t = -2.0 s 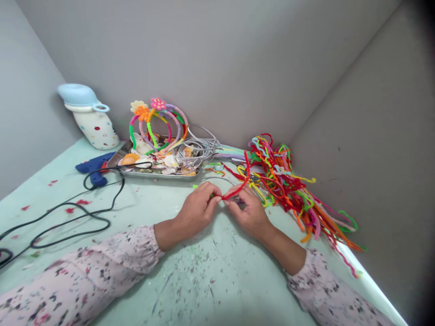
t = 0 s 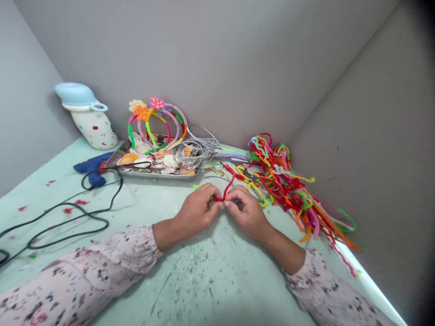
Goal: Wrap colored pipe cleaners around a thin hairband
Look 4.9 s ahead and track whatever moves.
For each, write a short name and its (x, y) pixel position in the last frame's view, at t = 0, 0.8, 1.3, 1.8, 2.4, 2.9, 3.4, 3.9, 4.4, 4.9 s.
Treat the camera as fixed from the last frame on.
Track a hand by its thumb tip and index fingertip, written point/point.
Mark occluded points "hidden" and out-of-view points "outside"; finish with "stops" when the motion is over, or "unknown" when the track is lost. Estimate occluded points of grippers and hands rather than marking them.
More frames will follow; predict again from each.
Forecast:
right hand: (227, 202)/(226, 203) (227, 202)/(227, 204) (224, 202)/(229, 200) (230, 200)/(229, 202) (230, 201)/(229, 203) (229, 202)/(229, 204) (229, 201)/(229, 205) (230, 200)/(231, 206) (232, 199)/(233, 205) (231, 198)/(231, 194)

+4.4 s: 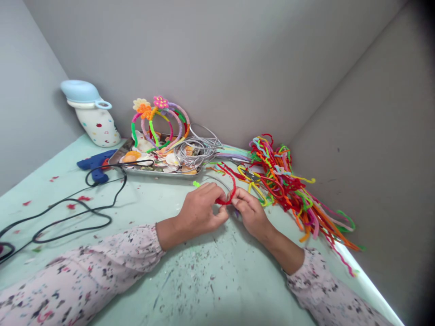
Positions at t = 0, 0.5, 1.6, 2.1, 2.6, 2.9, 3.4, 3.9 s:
right hand: (234, 198)/(235, 204) (233, 197)/(233, 193) (229, 197)/(230, 203) (229, 198)/(228, 204) (228, 200)/(230, 206) (229, 200)/(229, 203) (230, 200)/(226, 197) (230, 198)/(226, 195)

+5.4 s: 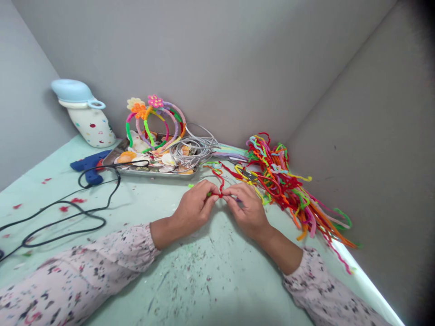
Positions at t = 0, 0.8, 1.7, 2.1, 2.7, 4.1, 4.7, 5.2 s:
left hand: (217, 196)/(219, 197) (217, 196)/(219, 198) (217, 198)/(219, 199) (217, 198)/(220, 200) (217, 198)/(220, 200) (217, 195)/(223, 196) (215, 192)/(219, 195) (212, 188)/(215, 191)
right hand: (226, 198)/(222, 194) (226, 197)/(223, 195) (226, 197)/(223, 197) (227, 198)/(223, 200) (226, 198)/(223, 200) (229, 196)/(226, 193) (233, 197)/(233, 191) (222, 205)/(221, 190)

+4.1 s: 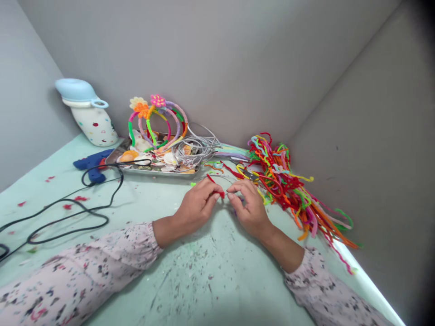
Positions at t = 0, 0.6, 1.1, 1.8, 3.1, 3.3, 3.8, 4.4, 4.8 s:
red pipe cleaner: (217, 187) (218, 189) (220, 193) (232, 208) (237, 221) (238, 222) (234, 226) (250, 216) (250, 202)
left hand: (219, 195)/(225, 195) (217, 192)/(221, 194) (214, 187)/(217, 190) (214, 187)/(215, 193) (222, 196)/(224, 198) stops
right hand: (231, 195)/(228, 192) (235, 196)/(235, 191) (224, 204)/(223, 189) (236, 196)/(233, 187) (229, 199)/(225, 194) (228, 199)/(225, 194) (228, 198)/(226, 195) (226, 200)/(226, 196) (225, 201)/(227, 198)

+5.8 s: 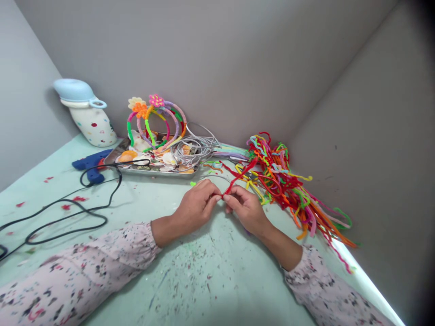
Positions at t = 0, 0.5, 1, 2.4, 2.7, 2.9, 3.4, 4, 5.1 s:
red pipe cleaner: (237, 178) (234, 176) (232, 181) (225, 173) (225, 172) (225, 172) (228, 173) (220, 182) (219, 190)

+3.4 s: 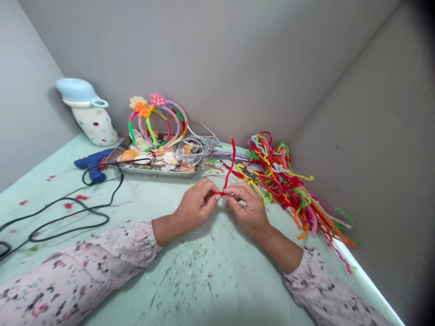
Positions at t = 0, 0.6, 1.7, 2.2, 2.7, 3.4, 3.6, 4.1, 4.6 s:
red pipe cleaner: (229, 172) (221, 181) (220, 189) (220, 189) (223, 189) (219, 188) (220, 191) (222, 197) (221, 198)
left hand: (218, 195)/(218, 199) (220, 195)/(219, 200) (220, 197)/(220, 199) (220, 197)/(221, 199) (220, 197)/(222, 199) (212, 186)/(217, 187) (211, 184)/(215, 185) (210, 184)/(214, 188) (211, 186)/(215, 189)

